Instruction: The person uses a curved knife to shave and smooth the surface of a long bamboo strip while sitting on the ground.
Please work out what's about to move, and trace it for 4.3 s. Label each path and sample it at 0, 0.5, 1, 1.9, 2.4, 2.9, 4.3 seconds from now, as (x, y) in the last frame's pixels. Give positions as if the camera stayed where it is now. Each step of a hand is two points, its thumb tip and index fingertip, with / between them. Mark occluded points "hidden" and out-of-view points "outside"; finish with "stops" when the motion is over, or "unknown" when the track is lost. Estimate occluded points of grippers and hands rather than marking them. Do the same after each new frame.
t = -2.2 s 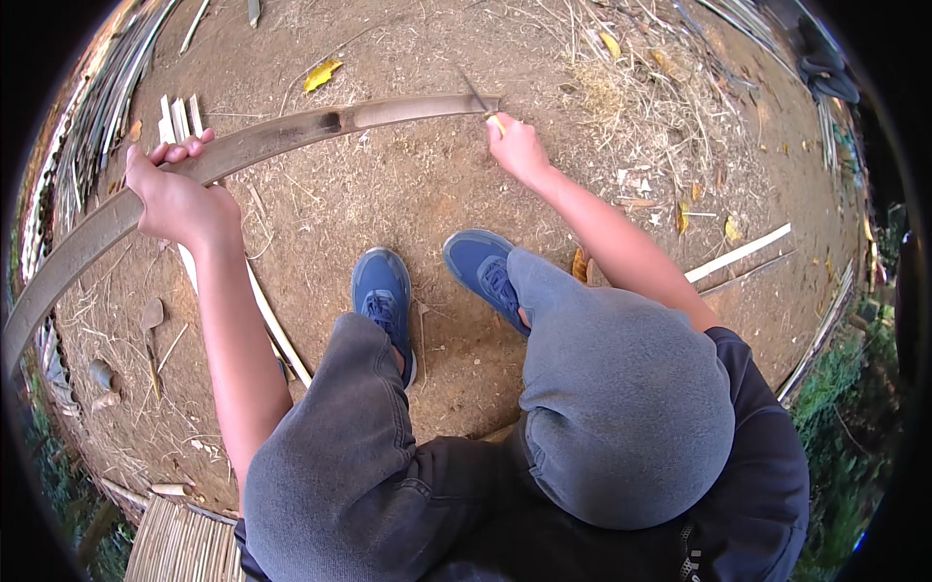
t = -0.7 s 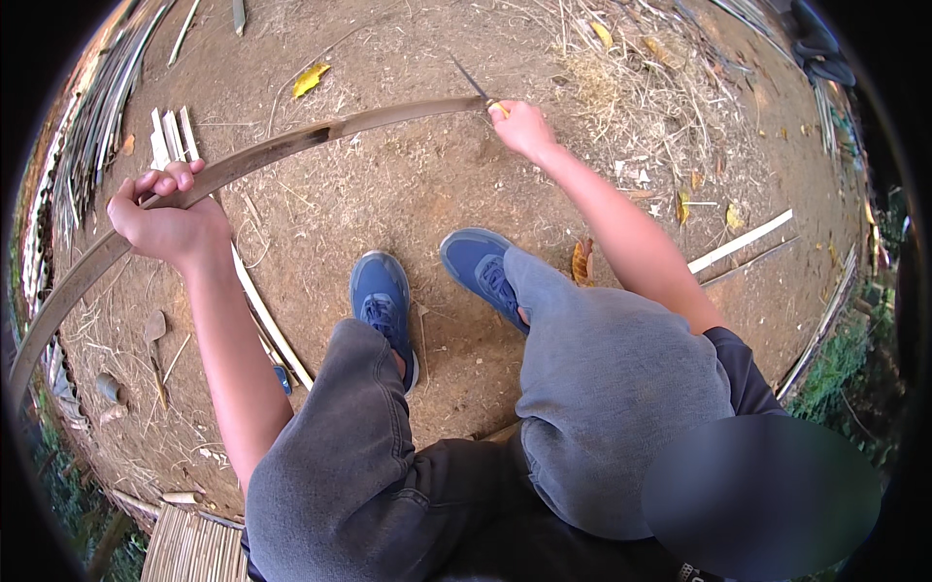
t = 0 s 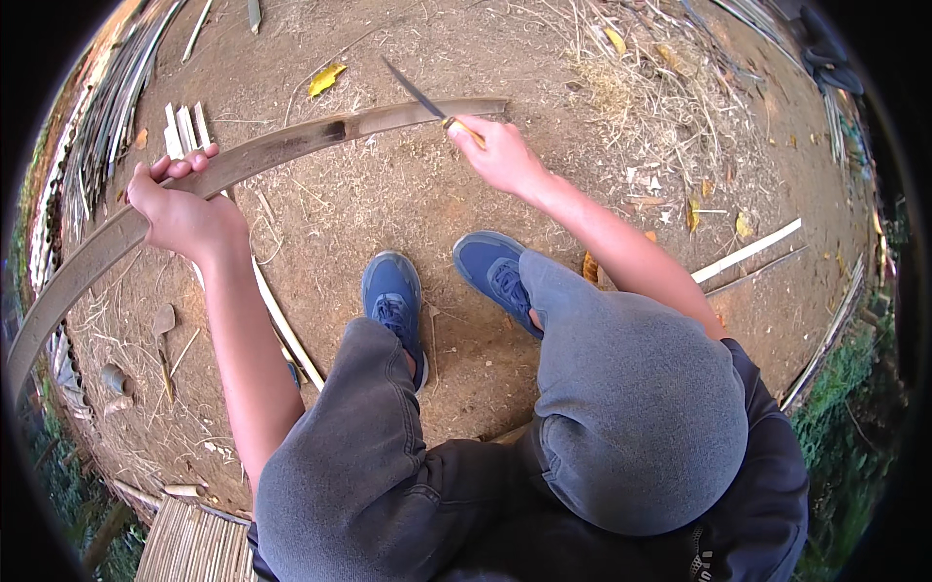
knife with yellow handle: (437, 112) (415, 110) (423, 118) (491, 102) (480, 105) (473, 105) (503, 101)
right hand: (460, 132)/(458, 131) (445, 129)/(443, 132) (457, 136)/(459, 134) (495, 121)/(501, 124) (493, 123)/(497, 126) (488, 124)/(492, 134) (510, 120)/(512, 123)

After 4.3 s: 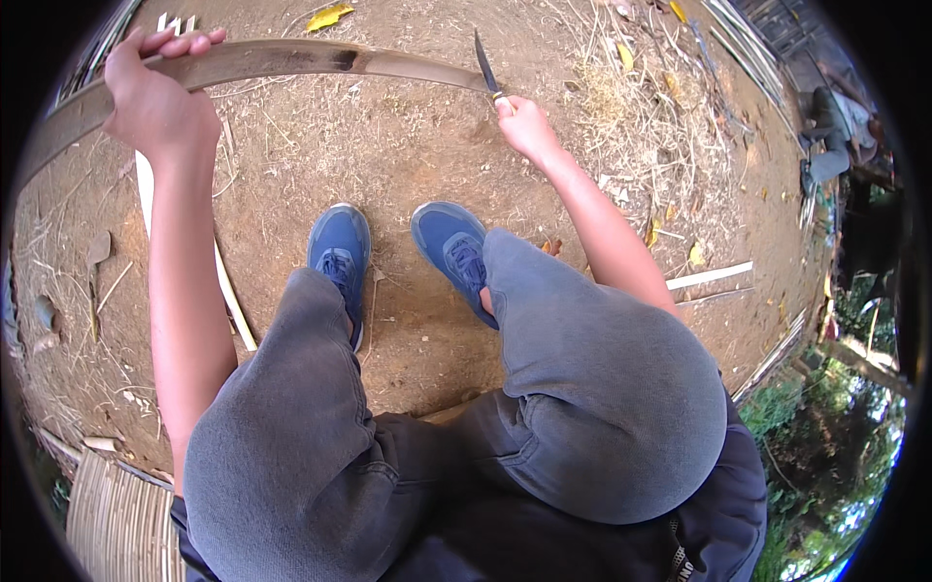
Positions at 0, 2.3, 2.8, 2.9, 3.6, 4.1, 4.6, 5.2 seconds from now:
long bamboo strip: (233, 60) (293, 75) (223, 77) (224, 76) (218, 73) (221, 71) (220, 71) (224, 49)
knife with yellow handle: (491, 81) (498, 90) (499, 99) (501, 98) (492, 92) (503, 106) (498, 97) (492, 97)
right hand: (493, 101)/(493, 104) (500, 103)/(508, 111) (501, 112)/(511, 117) (504, 111)/(514, 113) (497, 107)/(508, 112) (506, 120)/(514, 126) (502, 112)/(509, 116) (493, 112)/(502, 117)

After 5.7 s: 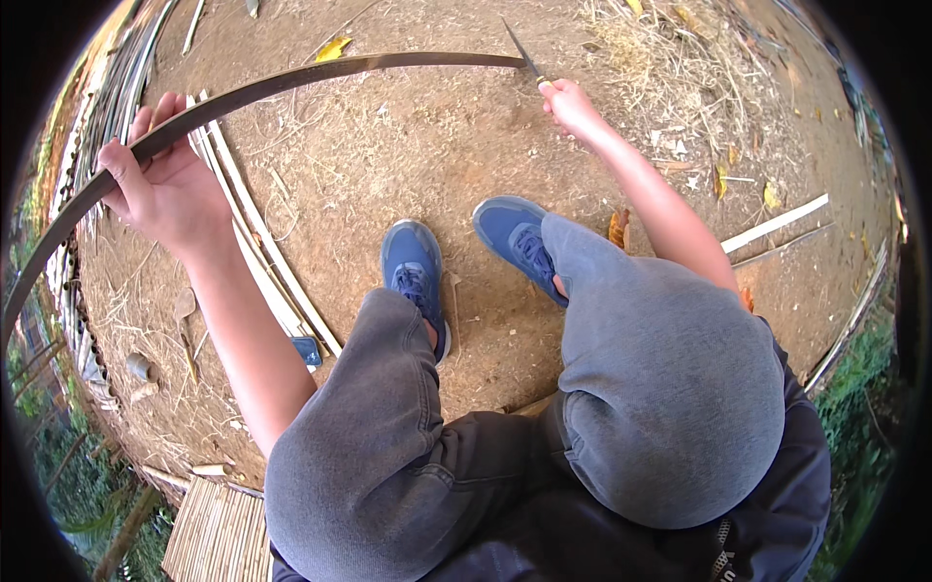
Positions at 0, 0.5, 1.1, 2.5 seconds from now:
long bamboo strip: (236, 97) (241, 117) (248, 113) (250, 116)
knife with yellow handle: (532, 67) (495, 58) (488, 60) (510, 61)
left hand: (99, 161)/(126, 141) (104, 164)/(142, 170) (120, 133)/(145, 170) (123, 152)/(143, 178)
right hand: (540, 83)/(542, 100) (505, 77)/(514, 94) (498, 86)/(513, 97) (517, 84)/(524, 91)

